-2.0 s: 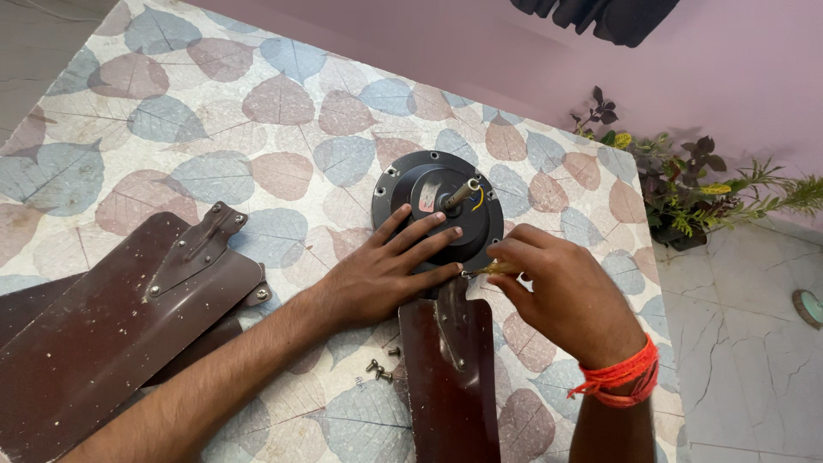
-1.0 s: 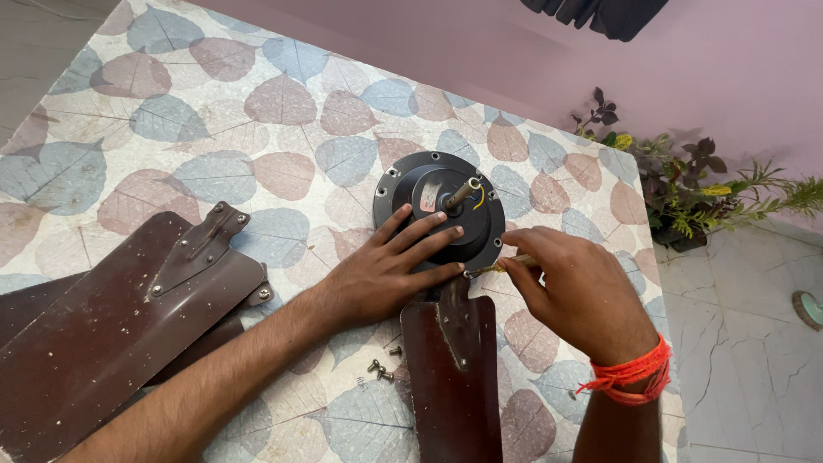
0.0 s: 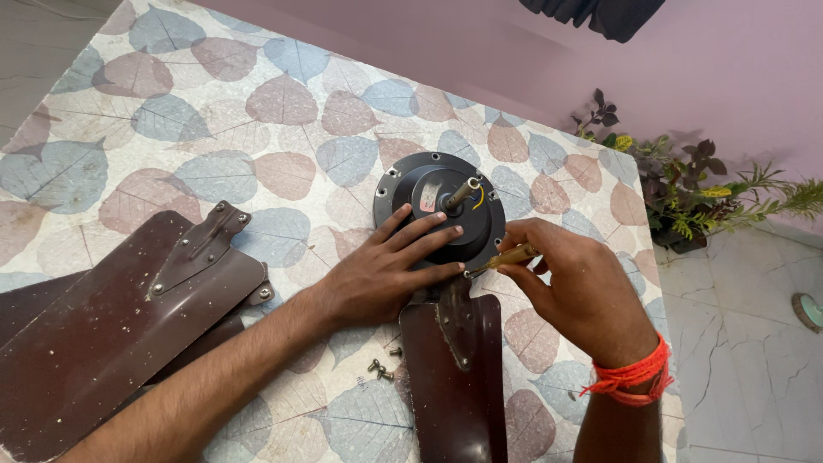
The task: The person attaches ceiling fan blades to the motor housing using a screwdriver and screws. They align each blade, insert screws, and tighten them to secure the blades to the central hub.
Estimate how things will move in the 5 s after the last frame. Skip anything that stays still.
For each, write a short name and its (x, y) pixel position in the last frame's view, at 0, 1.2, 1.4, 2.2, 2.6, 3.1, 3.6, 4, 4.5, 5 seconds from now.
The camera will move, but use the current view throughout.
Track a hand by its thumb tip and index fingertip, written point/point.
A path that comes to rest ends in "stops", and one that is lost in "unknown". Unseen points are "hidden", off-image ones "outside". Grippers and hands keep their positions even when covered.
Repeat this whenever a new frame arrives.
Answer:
yellow-handled screwdriver: (507, 258) (509, 260) (512, 262) (512, 261) (507, 266) (510, 268) (508, 270) (541, 258) (491, 265) (469, 270)
right hand: (499, 268)/(503, 235) (500, 271)/(507, 237) (504, 261)/(512, 235) (499, 265)/(512, 240) (494, 276)/(504, 250) (506, 273)/(508, 258) (503, 282)/(506, 261) (522, 267)/(532, 239) (483, 270)/(494, 261) (467, 285)/(475, 273)

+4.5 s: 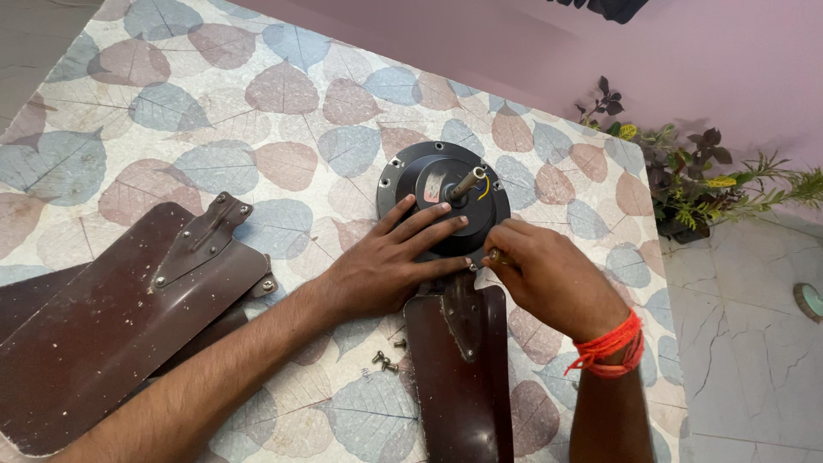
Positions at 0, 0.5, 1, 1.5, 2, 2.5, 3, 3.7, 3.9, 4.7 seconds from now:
yellow-handled screwdriver: (494, 257) (472, 263) (490, 261) (471, 268) (486, 262) (504, 264) (502, 260) (509, 255) (510, 254) (519, 247)
small metal screw: (472, 266) (472, 266) (472, 266) (443, 265) (431, 259) (403, 229) hidden hidden hidden hidden
left hand: (434, 291)/(468, 264) (427, 284)/(463, 262) (423, 275)/(464, 253) (443, 289)/(434, 256) (429, 267)/(426, 254) (396, 239)/(388, 228) (371, 337)/(371, 330) (372, 346)/(367, 337) (374, 348)/(369, 335) (362, 305)/(363, 293)
right hand: (486, 263)/(497, 253) (470, 277)/(478, 265) (486, 271)/(498, 263) (449, 273)/(472, 273) (458, 265)/(472, 268) (473, 268)/(479, 266) (468, 263)/(476, 257) (475, 260)/(483, 250) (475, 260)/(483, 250) (486, 255)/(494, 243)

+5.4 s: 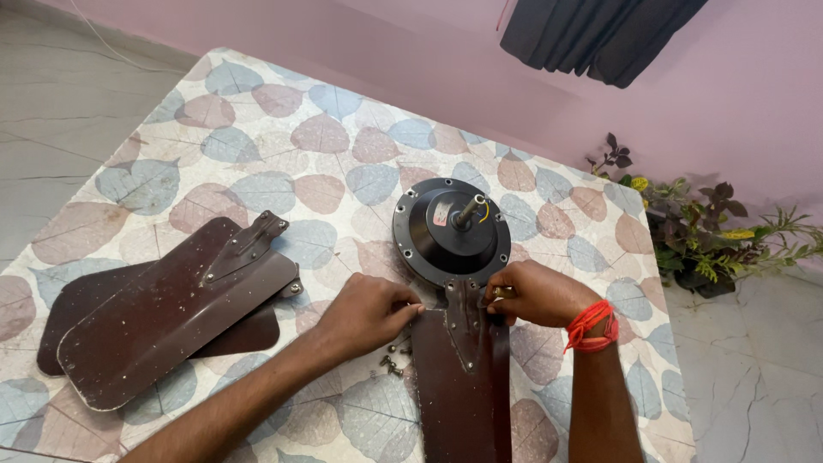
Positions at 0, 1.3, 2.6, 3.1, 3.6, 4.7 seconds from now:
dark brown fan blade: (462, 379) (433, 368) (251, 294) (237, 311) (210, 317) (195, 311)
yellow-handled screwdriver: (500, 292) (502, 279) (381, 288) (369, 295) (425, 258) (549, 247)
left hand: (418, 310)/(418, 308) (404, 277)/(412, 277) (272, 353)/(259, 216) (264, 387)/(264, 244) (251, 378)/(247, 240) (345, 329)/(341, 224)
right hand: (493, 308)/(490, 309) (478, 293)/(471, 274) (352, 284)/(356, 264) (337, 293)/(342, 270) (399, 241)/(394, 225) (531, 195)/(529, 190)

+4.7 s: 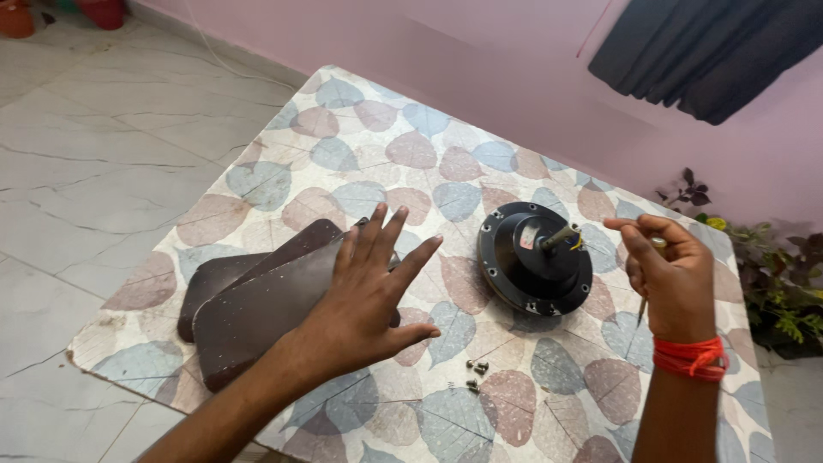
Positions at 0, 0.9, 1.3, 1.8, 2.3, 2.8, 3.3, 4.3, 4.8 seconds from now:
black round fan motor housing: (535, 257) (540, 253) (543, 255) (553, 251) stops
left hand: (433, 339)/(441, 238) (535, 309)/(545, 198) (532, 292)/(543, 191) (524, 287)/(537, 190) (520, 281)/(526, 194) (509, 266)/(508, 196) (490, 236)/(491, 209) (502, 257)/(487, 224) (502, 259)/(484, 227)
right hand: (631, 228)/(628, 223) (588, 258)/(582, 240) (592, 276)/(587, 272) (589, 291)/(579, 287) (621, 274)/(615, 265) (615, 271)/(611, 262) (599, 270)/(597, 253) (609, 281)/(602, 276) (609, 276)/(603, 267)

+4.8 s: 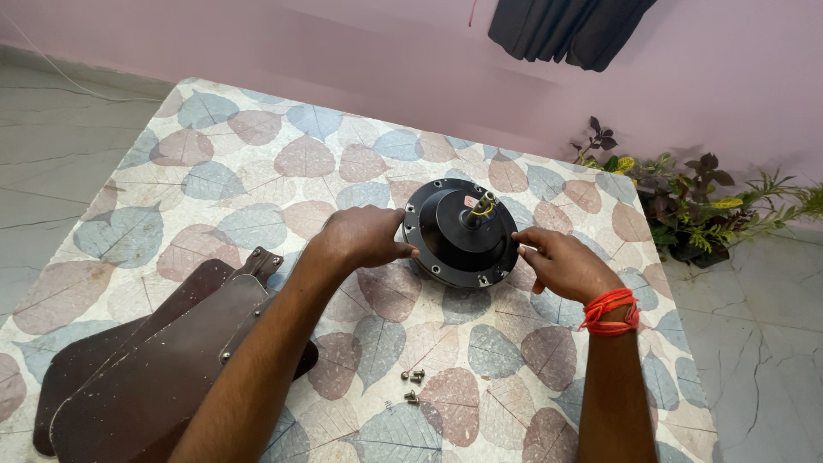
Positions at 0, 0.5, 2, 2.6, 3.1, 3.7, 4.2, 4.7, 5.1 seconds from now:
yellow-handled screwdriver: hidden hidden hidden (536, 239) (548, 234) (551, 243) (464, 309) (422, 320) (425, 322)
left hand: (413, 257)/(392, 227) (427, 236)/(404, 215) (403, 228)/(401, 221) (410, 222)/(400, 203) (424, 204)/(414, 157) (311, 380)/(274, 278) (310, 350)/(263, 285) (306, 324)/(264, 278) (300, 325)/(267, 290)
right hand: (520, 249)/(515, 240) (518, 248)/(518, 248) (510, 241)/(515, 224) (504, 238)/(511, 224) (508, 233)/(510, 223) (512, 243)/(512, 227) (427, 335)/(419, 301) (393, 344)/(387, 313) (398, 346)/(390, 315)

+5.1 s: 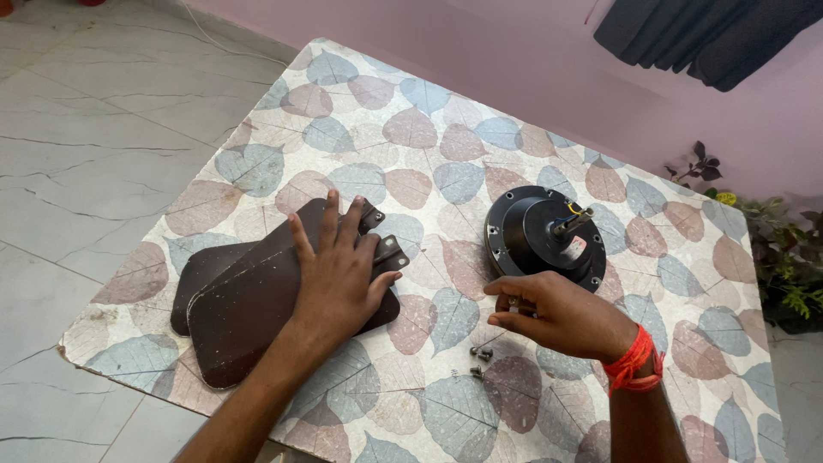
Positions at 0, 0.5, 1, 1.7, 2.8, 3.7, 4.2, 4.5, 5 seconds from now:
dark brown fan blade: (289, 309) (284, 306) (298, 299) (571, 341) (675, 357) (655, 372) (645, 368) (649, 371) (637, 379)
yellow-handled screwdriver: (519, 306) (526, 311) (621, 307) hidden hidden hidden hidden hidden hidden
left hand: (397, 279)/(374, 241) (391, 288)/(372, 238) (358, 303)/(325, 239) (670, 347)/(615, 263) (550, 310)/(547, 210) (553, 257)/(555, 231) (604, 350)/(574, 331) (597, 323)/(603, 328) (582, 333)/(594, 334)
right hand: (491, 320)/(483, 291) (521, 321)/(496, 300) (598, 310)/(578, 286) (551, 420)/(569, 406) (733, 358)/(710, 363) (709, 369)/(699, 384) (692, 368)/(675, 375) (690, 375)/(673, 383) (678, 379)/(672, 385)

